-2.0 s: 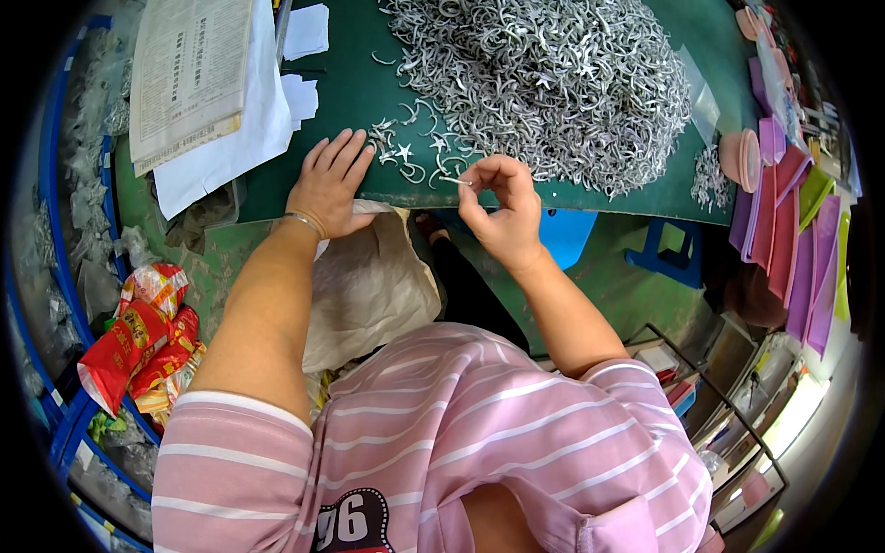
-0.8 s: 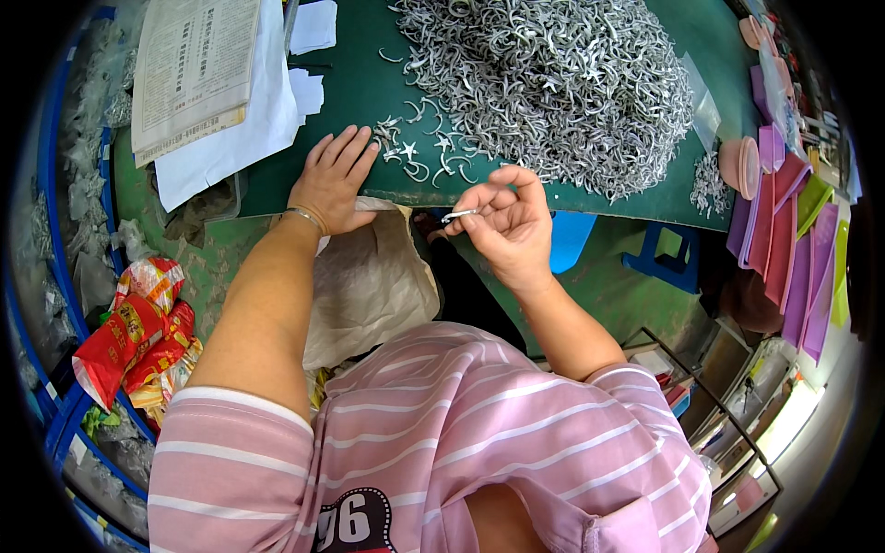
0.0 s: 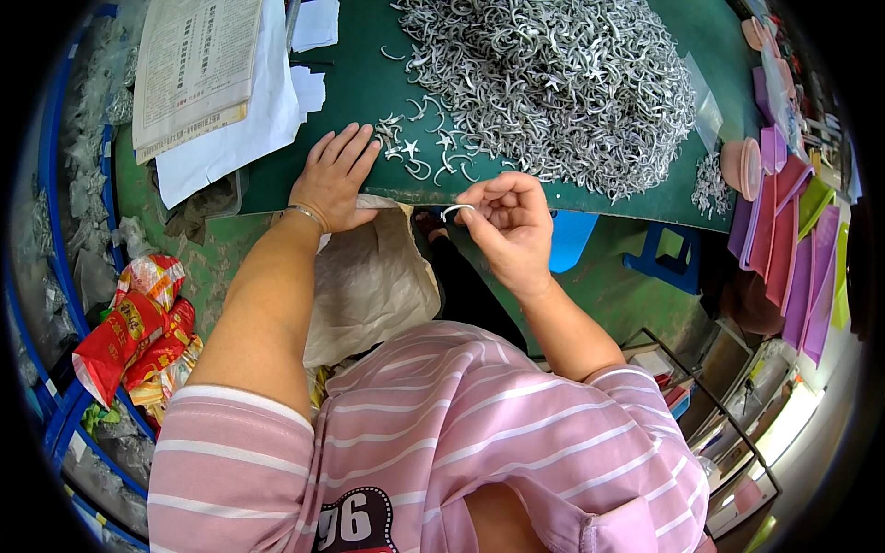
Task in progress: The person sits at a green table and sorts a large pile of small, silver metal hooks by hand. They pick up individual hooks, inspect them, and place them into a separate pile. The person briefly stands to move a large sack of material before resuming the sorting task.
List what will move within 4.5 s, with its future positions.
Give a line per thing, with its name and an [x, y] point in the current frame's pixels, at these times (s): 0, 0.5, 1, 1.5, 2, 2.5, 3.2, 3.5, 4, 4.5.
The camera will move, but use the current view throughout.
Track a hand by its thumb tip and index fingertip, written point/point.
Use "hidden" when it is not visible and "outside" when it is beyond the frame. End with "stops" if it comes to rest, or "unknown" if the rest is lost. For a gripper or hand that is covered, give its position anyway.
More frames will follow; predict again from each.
brown paper sack with white lining: [372, 285] [372, 283] [373, 282] [373, 282] [355, 278] [303, 260] [315, 256] [301, 259] [274, 306] [306, 331]
curved silver metal hook: [456, 207] [444, 154] hidden hidden hidden hidden hidden hidden hidden hidden
left hand: [372, 206]/[377, 143] [371, 207]/[378, 143] [372, 207]/[378, 143] [371, 207]/[378, 145] [356, 237]/[332, 183] [261, 362]/[293, 355] [269, 295]/[272, 284] [282, 326]/[288, 320] [318, 356]/[303, 360] [321, 385]/[328, 371]
right hand: [464, 213]/[488, 184] [454, 151]/[456, 146] [442, 113]/[442, 104] [418, 257]/[447, 247] [410, 259]/[404, 257] [346, 306]/[338, 309] [437, 250]/[435, 260] [432, 243]/[425, 238] [345, 351]/[302, 292] [283, 365]/[263, 329]

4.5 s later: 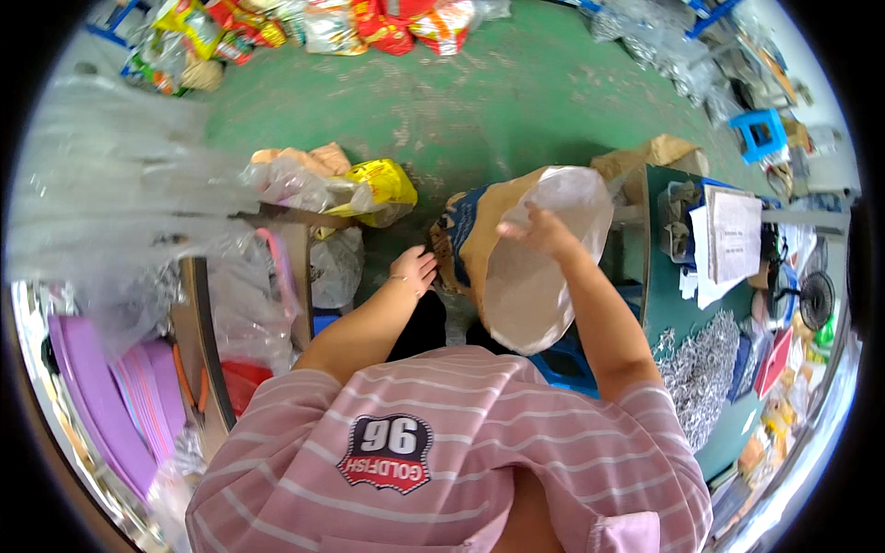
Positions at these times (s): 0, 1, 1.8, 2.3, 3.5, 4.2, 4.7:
brown paper sack with white lining: [519, 252] [476, 101] outside outside outside outside outside
left hand: [420, 243]/[420, 247] [415, 165]/[441, 196] [314, 59]/[349, 44] outside outside outside unknown
right hand: [503, 228]/[525, 206] [444, 118]/[426, 100] outside outside outside [205, 142]/[204, 153] [269, 145]/[270, 157]

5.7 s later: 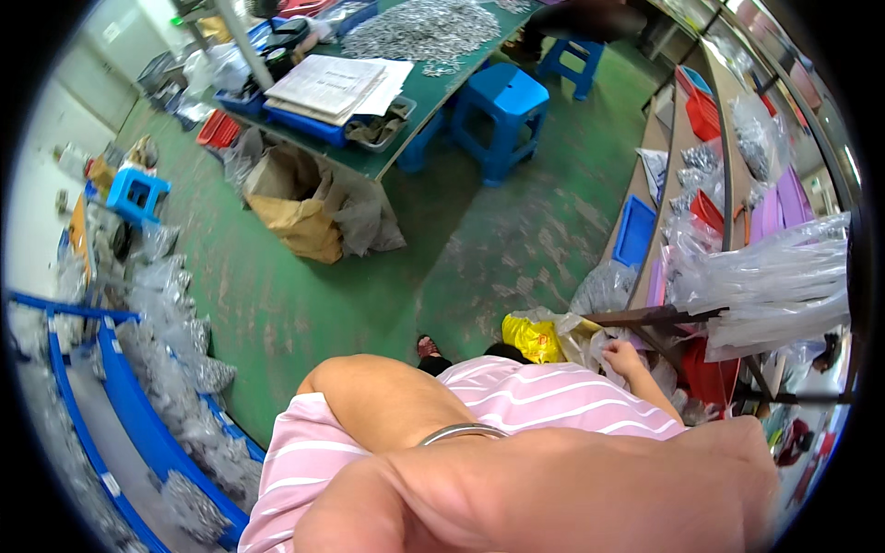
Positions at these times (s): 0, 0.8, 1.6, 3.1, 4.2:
blue plastic stool: [499, 118] [499, 118] [510, 117] [517, 130] [515, 129]
left hand: outside [459, 135]/[447, 130] [468, 90]/[468, 70] [460, 97]/[462, 79] [462, 95]/[462, 77]
right hand: [602, 356]/[604, 353] [562, 156]/[562, 158] [531, 88]/[524, 87] [501, 94]/[493, 92] [515, 82]/[516, 80]

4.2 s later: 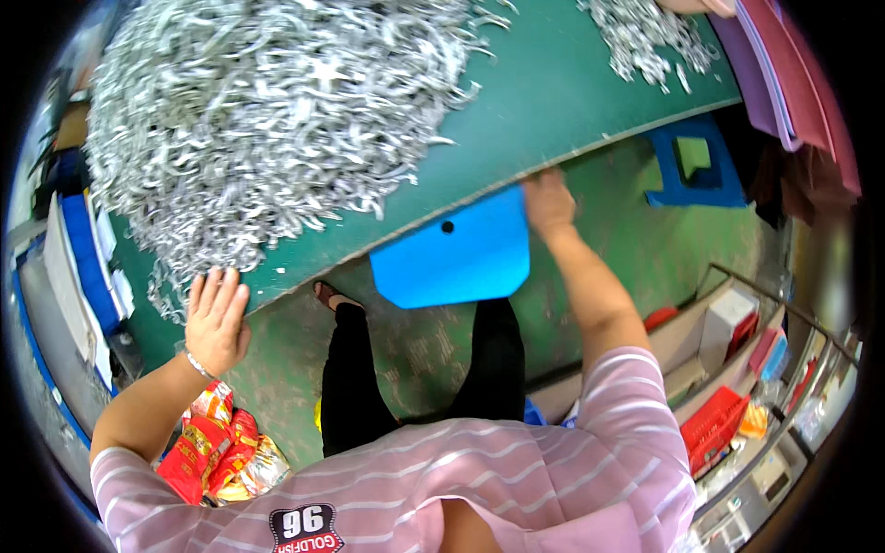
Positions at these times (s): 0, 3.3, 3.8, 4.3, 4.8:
blue plastic stool: [451, 253] [346, 271] stops
small silver metal piece: hidden outside outside [216, 287] [166, 315]
left hand: [234, 319]/[242, 285] [219, 318]/[202, 300] [209, 318]/[195, 300] [233, 295]/[200, 294] [165, 319]/[159, 320]
right hand: [521, 179]/[539, 166] [172, 3]/outside outside [228, 302]/[215, 294] [239, 295]/[223, 299]

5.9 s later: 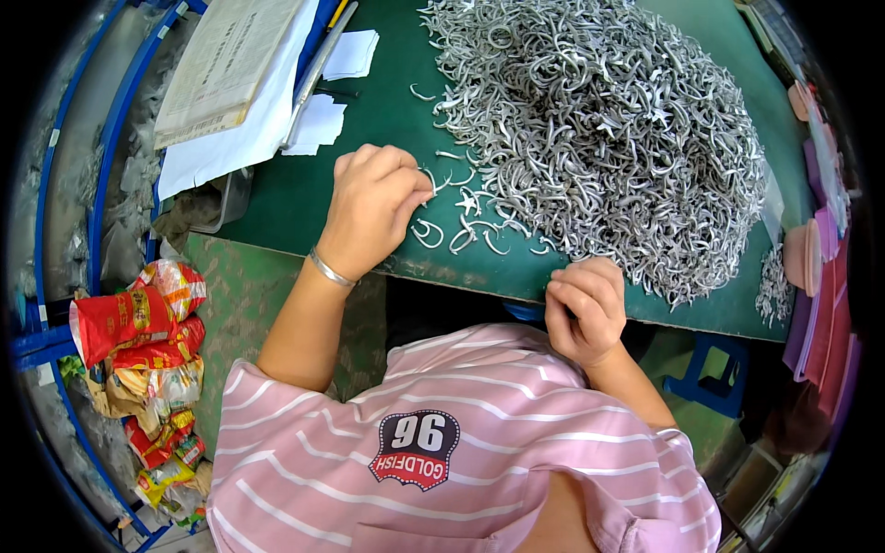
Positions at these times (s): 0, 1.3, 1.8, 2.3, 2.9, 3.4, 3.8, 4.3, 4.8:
curved silver metal hook: hidden [448, 209] [470, 204] [512, 253] [529, 254] [547, 251] [543, 256] [525, 263] [530, 274]
left hand: [423, 194]/[421, 188] [434, 215]/[438, 206] [456, 209]/[458, 202] [494, 260]/[481, 204] [500, 281]/[494, 237] unknown

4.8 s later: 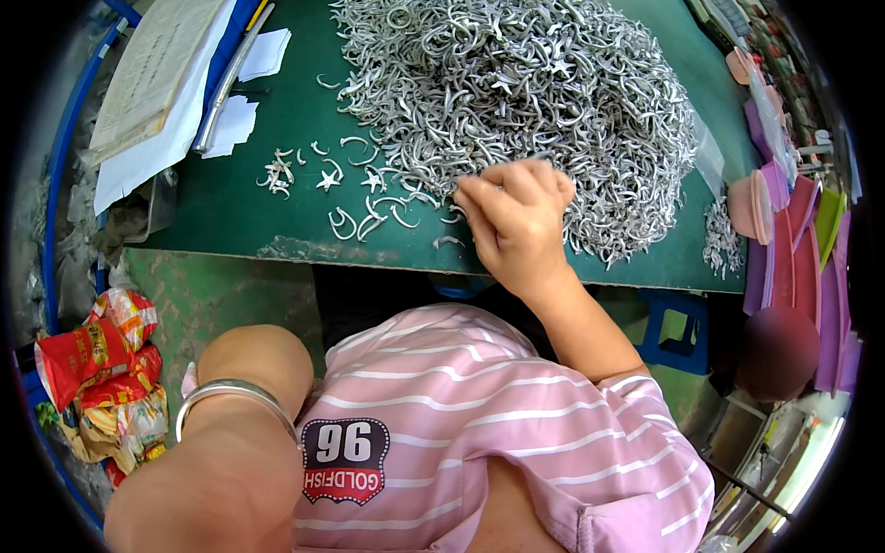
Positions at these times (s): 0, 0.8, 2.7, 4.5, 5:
right hand: [470, 199]/[473, 188] [479, 151]/[485, 149] [698, 432]/[656, 377] [421, 195]/[452, 209] [423, 194]/[455, 210]

